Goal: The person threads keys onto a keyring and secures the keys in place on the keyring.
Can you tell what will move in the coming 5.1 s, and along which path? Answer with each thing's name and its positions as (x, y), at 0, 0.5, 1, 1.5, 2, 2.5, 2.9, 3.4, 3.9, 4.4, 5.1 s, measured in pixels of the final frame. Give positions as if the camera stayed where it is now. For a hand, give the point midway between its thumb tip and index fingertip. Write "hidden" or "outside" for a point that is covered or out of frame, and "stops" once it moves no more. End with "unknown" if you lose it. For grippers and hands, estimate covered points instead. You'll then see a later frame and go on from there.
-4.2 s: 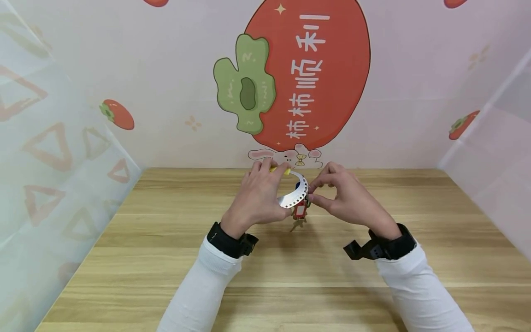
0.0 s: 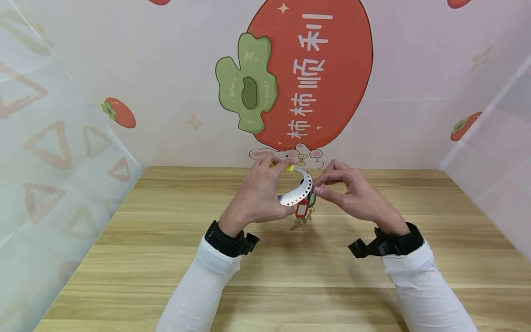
metal keyring with yellow grip and tagged keys: (295, 191) (297, 192) (299, 196) (297, 192) (297, 193) (298, 195) (297, 195) (289, 193) (286, 190) (297, 195) (295, 175)
left hand: (292, 184) (294, 187) (296, 191) (293, 187) (293, 187) (294, 190) (292, 190) (285, 189) (281, 186) (291, 190) (278, 171)
right hand: (311, 192) (312, 191) (313, 193) (312, 195) (311, 195) (314, 194) (315, 190) (318, 185) (317, 177) (304, 184) (313, 179)

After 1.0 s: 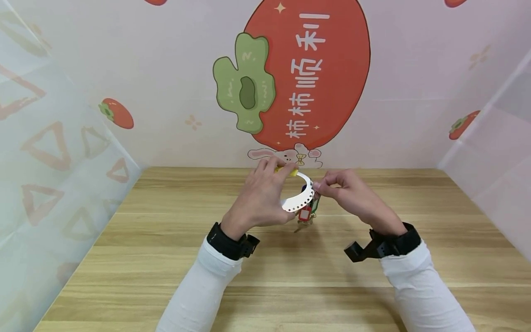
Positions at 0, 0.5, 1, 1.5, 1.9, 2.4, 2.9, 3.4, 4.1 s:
metal keyring with yellow grip and tagged keys: (297, 196) (295, 192) (295, 193) (296, 195) (295, 195) (287, 193) (285, 190) (296, 195) (293, 175)
left hand: (294, 191) (291, 187) (291, 187) (292, 190) (291, 190) (283, 189) (280, 186) (290, 190) (276, 171)
right hand: (311, 192) (310, 195) (309, 195) (312, 194) (313, 190) (316, 185) (316, 177) (303, 184) (311, 178)

